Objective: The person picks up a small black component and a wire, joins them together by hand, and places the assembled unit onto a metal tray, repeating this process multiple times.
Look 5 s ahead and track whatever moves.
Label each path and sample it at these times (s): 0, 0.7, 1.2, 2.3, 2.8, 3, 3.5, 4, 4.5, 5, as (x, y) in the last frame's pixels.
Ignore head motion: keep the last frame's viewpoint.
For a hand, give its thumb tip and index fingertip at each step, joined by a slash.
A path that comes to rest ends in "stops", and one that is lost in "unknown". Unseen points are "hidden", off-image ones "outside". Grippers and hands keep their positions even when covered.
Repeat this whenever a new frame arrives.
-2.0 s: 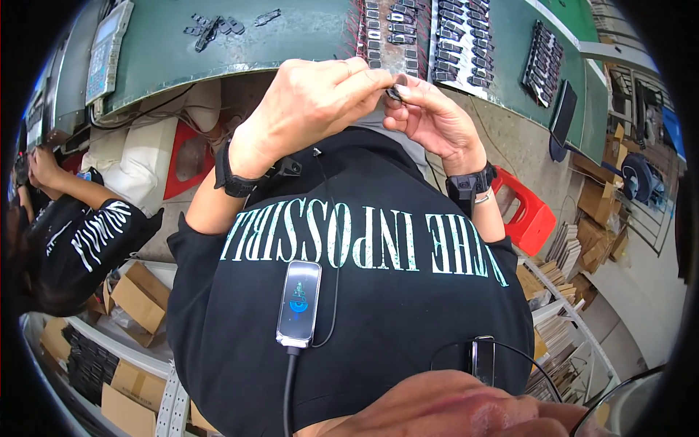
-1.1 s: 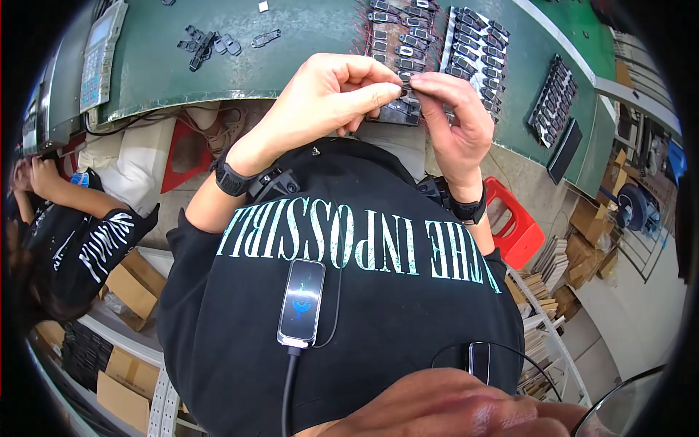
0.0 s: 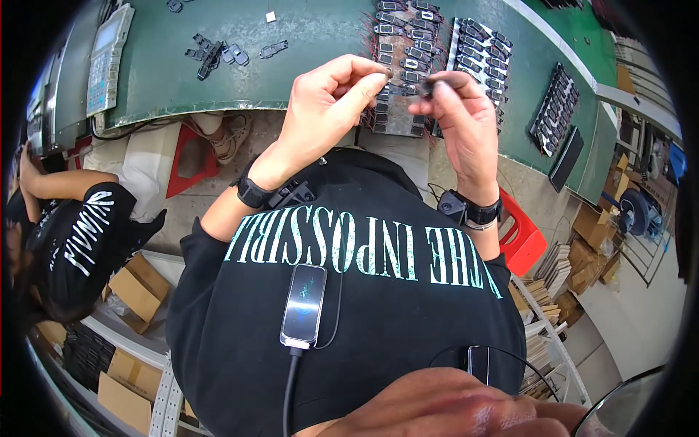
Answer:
small black speaker with wire: (426, 87) (409, 88) (436, 63) (402, 81) (404, 77) (404, 73) (384, 65) (377, 68) (383, 72) (371, 78)
black plastic housing: (388, 75) (388, 77) (361, 66) (383, 79) (377, 68) (375, 64) (371, 63) (373, 68) (378, 72) (368, 78)
left hand: (379, 81)/(385, 77) (325, 92)/(327, 61) (360, 82)/(362, 54) (369, 81)/(392, 73) (371, 74)/(379, 56) (370, 72)/(375, 51) (371, 79)/(375, 50) (371, 81)/(379, 54) (374, 79)/(388, 56) (366, 80)/(372, 69)
right hand: (448, 87)/(439, 77) (419, 87)/(411, 86) (438, 79)/(433, 66) (421, 89)/(420, 71) (424, 81)/(416, 73) (428, 78)/(418, 69) (403, 69)/(402, 51) (391, 76)/(393, 59) (394, 76)/(395, 59) (382, 87)/(387, 68)

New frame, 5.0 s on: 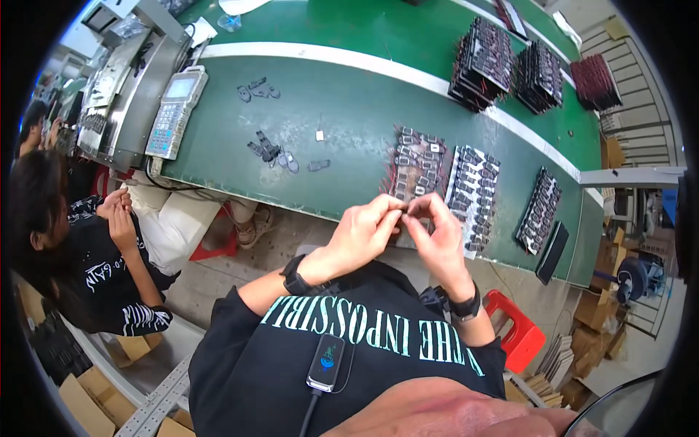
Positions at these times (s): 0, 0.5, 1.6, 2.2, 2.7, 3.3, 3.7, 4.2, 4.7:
small black speaker with wire: (402, 213) (416, 194) (426, 208) (423, 201) (505, 209) (524, 237) (522, 222) (397, 53) (361, 38)
black plastic housing: (400, 213) (413, 193) (418, 204) (421, 201) (503, 208) (523, 236) (520, 222) (395, 53) (358, 38)
flat metal tray: hidden hidden hidden hidden outside outside (357, 25) (349, 75) (349, 75)
left hand: (399, 215)/(403, 206) (407, 204)/(416, 196) (410, 196)/(415, 196) (416, 205)/(422, 194) (388, 6)/outside outside (347, 43)/(319, 26) (336, 127)/(326, 106) (307, 184)/(310, 175)
right hand: (409, 220)/(413, 206) (423, 206)/(433, 177) (438, 213)/(438, 189) (431, 203)/(425, 198) (508, 212)/(506, 205) (527, 239)/(527, 233) (529, 225)/(525, 217) (404, 51)/(406, 47) (366, 33)/(368, 31)

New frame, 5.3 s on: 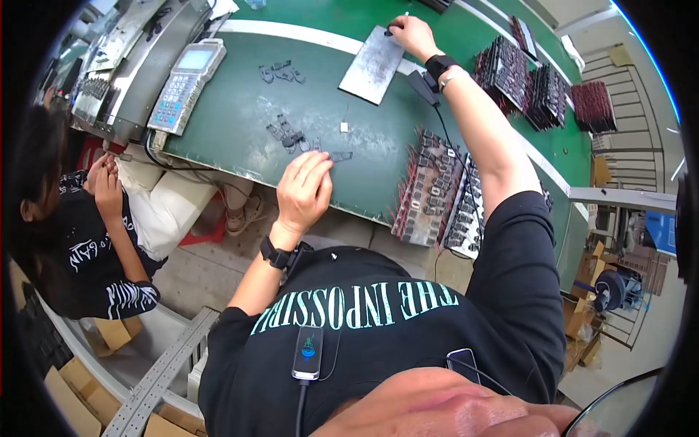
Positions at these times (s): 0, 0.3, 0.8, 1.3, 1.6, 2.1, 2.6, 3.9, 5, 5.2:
small silver-backed speaker with wire: (344, 127) (344, 127) (344, 127) (374, 157) (390, 175) (416, 205) (438, 208) (411, 198) (414, 202) (414, 205)
black plastic housing: (341, 156) (341, 156) (341, 156) (341, 156) (341, 156) (341, 156) (333, 157) (414, 197) (418, 202) (418, 205)
left hand: (323, 172)/(327, 163) (321, 175)/(327, 166) (326, 164)/(327, 156) (342, 128)/(336, 128) (362, 129)/(366, 124) (398, 215)/(409, 208) (325, 161)/(326, 152) (407, 197)/(414, 186) (412, 201)/(418, 194) (412, 204)/(419, 195)
right hand: (390, 26)/(389, 24) (384, 24)/(382, 21) (391, 17)/(396, 16) (498, 202)/(494, 250) (495, 211)/(482, 252) (425, 207)/(416, 204) (443, 211)/(439, 201) (423, 204)/(424, 192) (424, 208)/(425, 198) (425, 208)/(427, 196)

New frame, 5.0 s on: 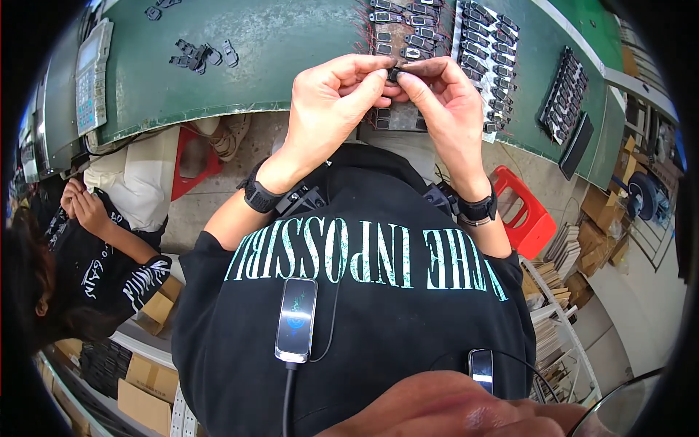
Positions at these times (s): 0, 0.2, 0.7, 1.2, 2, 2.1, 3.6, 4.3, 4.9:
small silver-backed speaker with wire: (394, 74) (395, 78) (402, 78) (406, 78) (405, 85) (405, 86) (361, 29) hidden hidden
black plastic housing: (392, 74) (393, 78) (400, 80) (404, 80) (403, 87) (403, 88) (357, 29) hidden hidden
small black speaker with wire: hidden hidden hidden hidden hidden hidden (432, 21) (454, 74) (414, 80)
black plastic housing: (230, 54) (230, 54) (230, 54) (230, 54) (230, 54) (230, 54) (230, 54) (230, 54) (259, 42)
left hand: (382, 74)/(391, 62) (383, 78)/(393, 64) (389, 86)/(400, 67) (393, 86)/(400, 64) (392, 91)/(402, 69) (392, 91)/(402, 71) (344, 31)/(337, 16) (353, 32)/(340, 26) (259, 48)/(248, 44)
right hand: (405, 81)/(405, 67) (406, 81)/(407, 64) (412, 86)/(411, 71) (419, 82)/(417, 69) (417, 85)/(415, 71) (415, 86)/(413, 71) (426, 36)/(429, 26) (463, 79)/(462, 63) (427, 85)/(424, 69)

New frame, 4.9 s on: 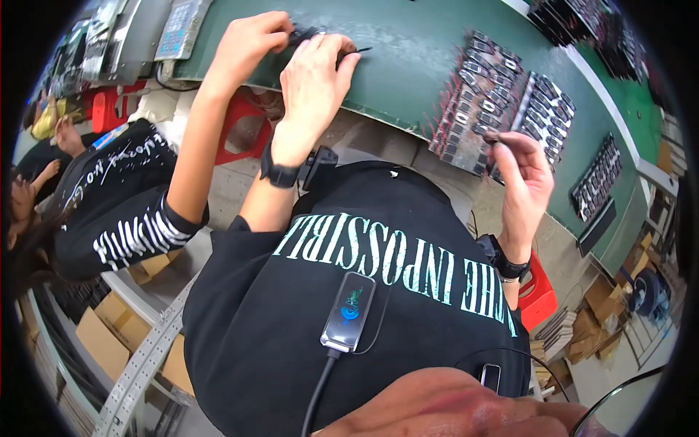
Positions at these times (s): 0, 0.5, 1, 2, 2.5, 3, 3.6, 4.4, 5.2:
small black speaker with wire: (490, 138) (484, 139) (508, 165) (492, 186) (473, 138) (479, 106) hidden hidden hidden
black plastic housing: (358, 50) (464, 138) (494, 153) (484, 176) (459, 127) (471, 100) hidden hidden hidden
small black speaker with wire: hidden hidden hidden hidden (507, 146) (554, 144) (529, 180) (505, 185) (488, 158)
black plastic housing: hidden (287, 42) (287, 42) (287, 42) (287, 42) (287, 42) (287, 42) (307, 39) (463, 130)
left hand: (360, 56)/(350, 49) (460, 142)/(462, 135) (497, 173)/(504, 146) (481, 188)/(486, 172) (456, 136)/(457, 124) (480, 119)/(473, 89) (403, 77)/(395, 56) (302, 55)/(298, 47) (467, 163)/(480, 137)
right hand: (499, 146)/(501, 130) (495, 147)/(492, 130) (521, 179)/(522, 163) (499, 193)/(502, 176) (506, 153)/(513, 141) (541, 159)/(550, 142) (535, 191)/(542, 175) (510, 192)/(513, 177) (496, 169)/(495, 154)

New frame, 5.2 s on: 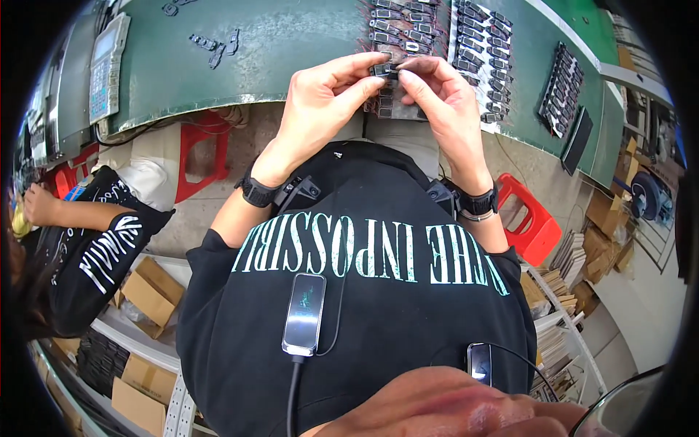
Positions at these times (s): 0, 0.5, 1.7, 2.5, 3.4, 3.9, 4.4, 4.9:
small black speaker with wire: (394, 72) (387, 77) (388, 89) (350, 39) hidden hidden hidden hidden
black plastic housing: (383, 70) (382, 77) (386, 89) (343, 42) hidden hidden hidden hidden
small black speaker with wire: hidden hidden hidden (402, 52) (451, 71) (413, 85) (414, 103) (411, 80)
black plastic housing: (233, 42) (233, 42) (233, 42) (233, 42) (226, 39) (341, 70) (400, 105) (410, 82)
left hand: (374, 84)/(380, 57) (376, 87)/(381, 65) (376, 95)/(380, 86) (333, 44)/(332, 33) (237, 45)/(227, 43) (331, 73)/(324, 67) (389, 102)/(400, 92) (398, 91)/(401, 61)
right hand: (405, 77)/(402, 66) (399, 82)/(396, 68) (397, 95)/(392, 72) (412, 55)/(411, 39) (458, 81)/(457, 66) (423, 92)/(421, 74) (425, 113)/(424, 96) (424, 89)/(422, 71)

